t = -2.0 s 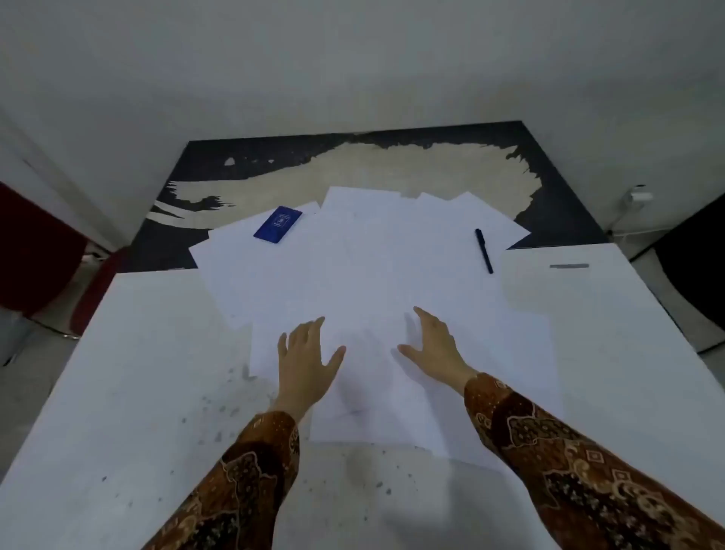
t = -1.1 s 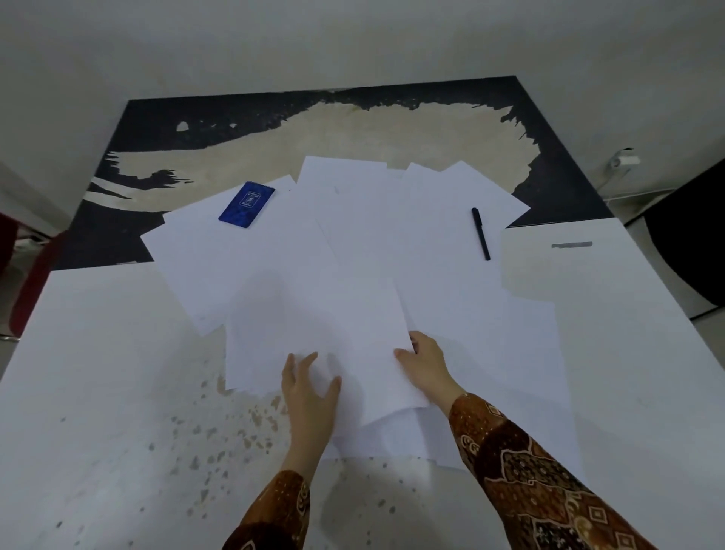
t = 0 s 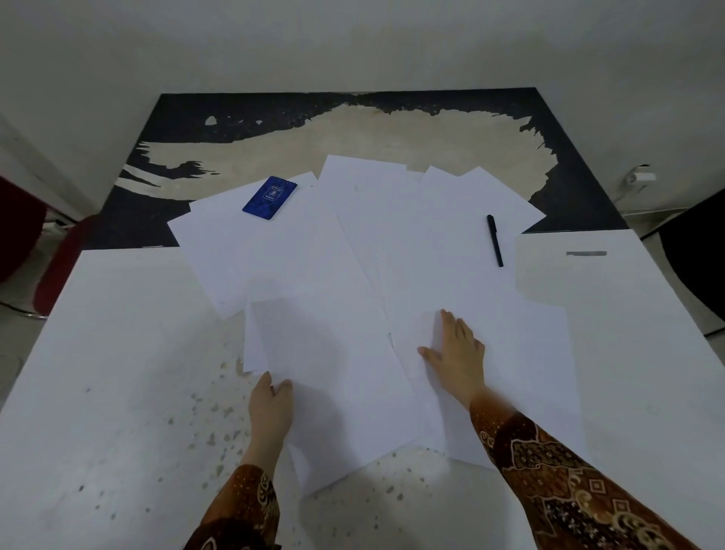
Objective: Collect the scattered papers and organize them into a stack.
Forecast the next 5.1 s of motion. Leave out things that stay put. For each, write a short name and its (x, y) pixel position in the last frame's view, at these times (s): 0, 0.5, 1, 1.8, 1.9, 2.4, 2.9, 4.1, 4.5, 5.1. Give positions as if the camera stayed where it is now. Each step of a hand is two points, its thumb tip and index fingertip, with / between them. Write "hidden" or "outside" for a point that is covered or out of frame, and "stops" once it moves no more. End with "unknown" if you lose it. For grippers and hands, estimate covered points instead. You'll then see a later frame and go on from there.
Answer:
stack of white papers: (334, 397) (335, 398) (345, 387) (380, 353) (381, 348) (370, 352) (366, 377) (412, 479) (447, 483) (443, 450)
black pen: (495, 240) (495, 240) (495, 240) (456, 274) (457, 272) (485, 268) stops
white paper sheet: (521, 369) (521, 369) (521, 369) (521, 369) (521, 369) (521, 369) (527, 386) (600, 434) (530, 493) hidden
left hand: (284, 382)/(284, 377) (283, 386)/(286, 393) (307, 359)/(296, 357) (337, 333)/(312, 319) (332, 325)/(311, 311) (323, 330)/(302, 315) (319, 360)/(296, 339) (363, 474)/(331, 442) (368, 466)/(337, 449) (396, 459)/(387, 424)
right hand: (420, 344)/(447, 309) (429, 348)/(448, 319) (451, 340)/(432, 322) (434, 314)/(440, 297) (445, 302)/(454, 287) (439, 321)/(450, 308) (446, 365)/(466, 337) (610, 475)/(606, 477) (562, 494)/(559, 501) (490, 458)/(503, 423)

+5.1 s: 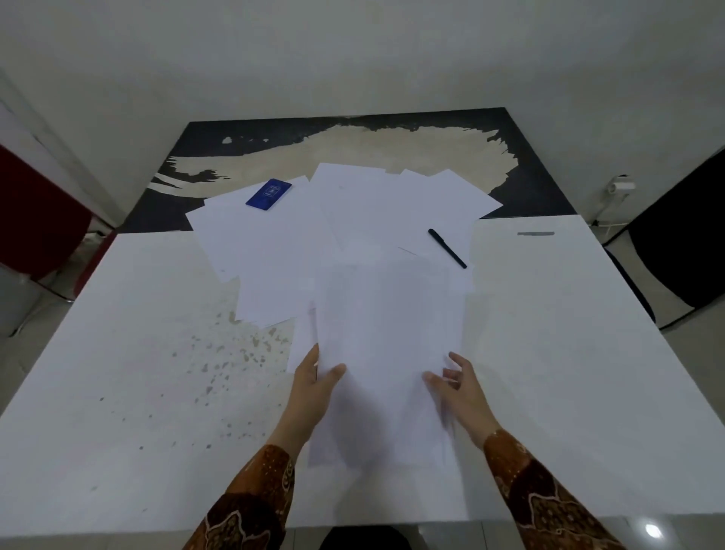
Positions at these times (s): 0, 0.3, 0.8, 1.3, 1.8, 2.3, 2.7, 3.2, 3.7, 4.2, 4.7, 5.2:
stack of white papers: (383, 363) (390, 340) (406, 316) (405, 317) (372, 298) (392, 308) (413, 318) (409, 315) (371, 302) (406, 307) (402, 312) (400, 312)
white paper sheet: hidden hidden hidden hidden hidden hidden (303, 272) (295, 262) (371, 294) hidden hidden hidden
left hand: (342, 364)/(338, 341) (342, 324)/(335, 310) (360, 279)/(338, 261) (343, 284)/(341, 287) (376, 323)/(378, 331) (354, 293)/(348, 285) (356, 281)/(313, 262) (312, 290)/(324, 275) (380, 354)/(386, 330) (337, 298)/(306, 270) (312, 299)/(311, 281) (322, 303)/(309, 275)
right hand: (424, 375)/(444, 356) (432, 346)/(426, 338) (445, 328)/(446, 333) (445, 323)/(444, 328) (393, 301)/(416, 299) (424, 309)/(427, 306) (448, 319)/(446, 315) (441, 314)/(439, 308) (394, 305)/(405, 300) (434, 314)/(436, 303) stops

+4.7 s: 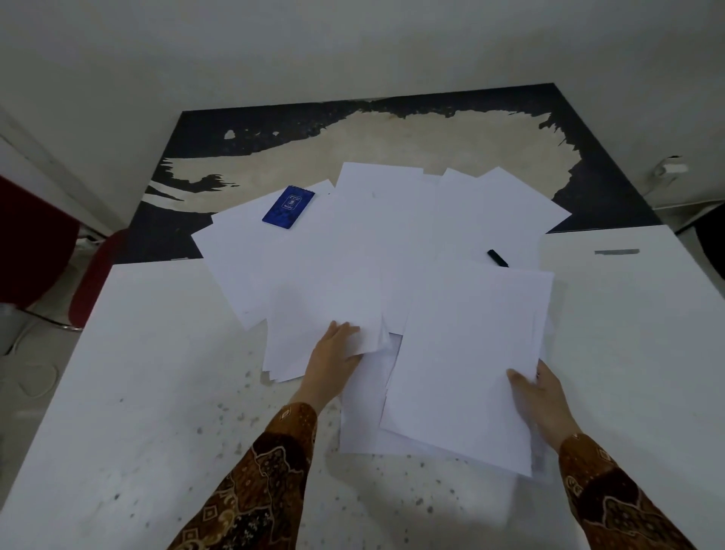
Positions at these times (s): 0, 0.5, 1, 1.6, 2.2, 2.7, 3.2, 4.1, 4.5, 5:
stack of white papers: (470, 363) (467, 363) (468, 361) (467, 361) (447, 363) (422, 349) (416, 315) (381, 325) (381, 321) (381, 317)
black pen: (498, 260) (498, 260) (498, 260) (498, 260) (498, 260) (498, 260) (498, 260) (506, 261) (537, 249) (524, 274)
left hand: (359, 351)/(355, 326) (372, 355)/(352, 317) (368, 354)/(367, 346) (369, 339)/(370, 341) (476, 412)/(471, 399) (375, 338)/(372, 339) (360, 299)/(336, 272) (343, 295)/(333, 293) (347, 297)/(339, 298) (347, 298)/(340, 301)
right hand: (512, 369)/(512, 355) (513, 370)/(511, 357) (512, 369)/(512, 355) (513, 370)/(512, 358) (485, 361)/(488, 346) (474, 356)/(465, 341) (468, 325)/(485, 283) (514, 284)/(499, 273) (496, 278)/(506, 261) (489, 262)/(484, 261)

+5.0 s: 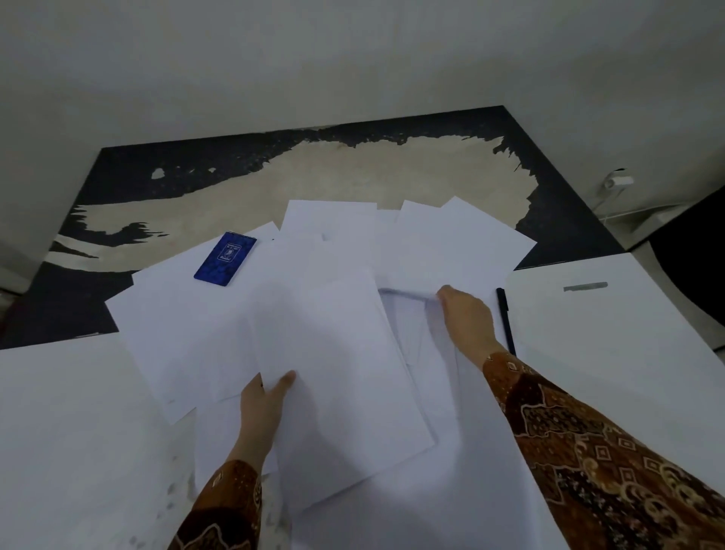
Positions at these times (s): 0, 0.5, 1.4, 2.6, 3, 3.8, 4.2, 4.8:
stack of white papers: (338, 388) (345, 401) (339, 405) (312, 422) (309, 431) (337, 474) (327, 464) (331, 466)
left hand: (295, 372)/(288, 372) (264, 360)/(286, 377) (284, 360)/(287, 366) (253, 418)/(247, 402) (242, 428)/(232, 414) (224, 443)/(239, 452) (264, 462)/(250, 451) (264, 461)/(250, 452)
right hand: (454, 311)/(449, 311) (395, 418)/(390, 418) (379, 396)/(385, 346) (404, 310)/(401, 318) (412, 283)/(413, 289) (401, 424)/(408, 419) (382, 416)/(392, 408) (374, 354)/(384, 361)

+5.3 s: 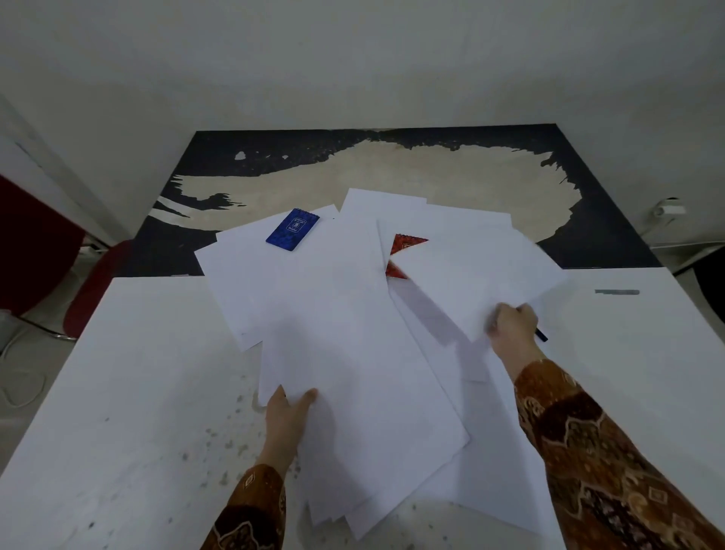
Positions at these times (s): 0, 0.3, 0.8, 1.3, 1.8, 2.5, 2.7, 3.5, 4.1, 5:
stack of white papers: (368, 403) (372, 398) (368, 388) (409, 388) (450, 387) (451, 388) (450, 392) (453, 387) (452, 391) (460, 347)
blue card: (292, 229) (292, 229) (292, 229) (292, 229) (292, 229) (292, 229) (292, 229) (292, 229) (298, 230) (312, 244)
white paper sheet: (476, 278) (389, 364) hidden hidden hidden hidden hidden hidden hidden hidden
white paper sheet: hidden hidden hidden (327, 271) (329, 272) (334, 274) (388, 323) hidden hidden hidden
left hand: (316, 390)/(302, 384) (296, 383)/(299, 382) (321, 371)/(314, 353) (375, 347)/(354, 327) (386, 316)/(351, 289) (347, 319)/(358, 302) (398, 377)/(415, 365) (371, 310)/(326, 283) (319, 284)/(323, 266) (396, 371)/(353, 338)
right hand: (496, 316)/(498, 306) (447, 371)/(440, 365) (415, 358)/(433, 331) (441, 370)/(440, 357) (490, 374)/(489, 354) (495, 374)/(495, 356) (501, 359)/(499, 349) (488, 375)/(494, 357) (486, 375)/(493, 356) (491, 370)/(485, 341)

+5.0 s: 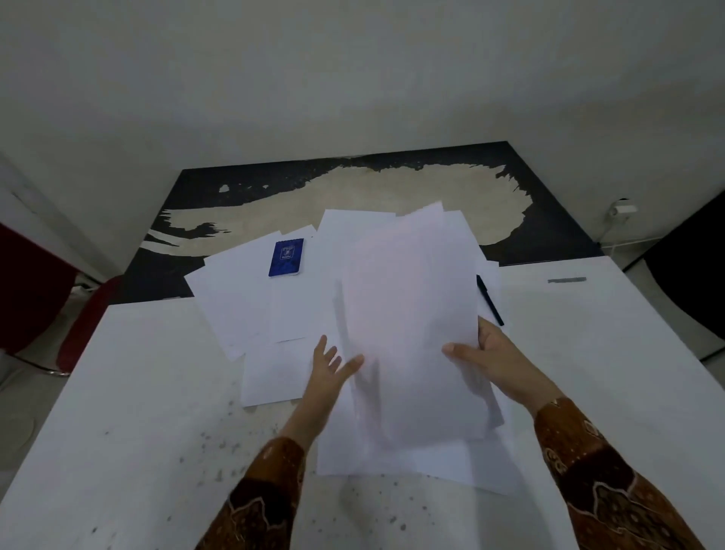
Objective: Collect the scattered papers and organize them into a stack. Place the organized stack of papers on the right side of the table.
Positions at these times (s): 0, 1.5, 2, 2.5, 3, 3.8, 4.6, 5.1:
stack of white papers: (417, 329) (448, 376) (456, 376) (458, 375) (444, 371) (441, 360) (459, 360) (647, 473)
left hand: (367, 357)/(331, 335) (381, 358)/(367, 345) (399, 337)/(378, 331) (362, 303)/(372, 319) (396, 355)/(384, 357) (387, 351)/(378, 336) (407, 365)/(411, 369) (584, 445)/(563, 421)
right hand: (443, 344)/(438, 321) (507, 378)/(520, 349) (512, 354)/(555, 308) (502, 348)/(547, 295) (501, 365)/(496, 364) (516, 354)/(513, 359) (506, 384)/(500, 387) outside

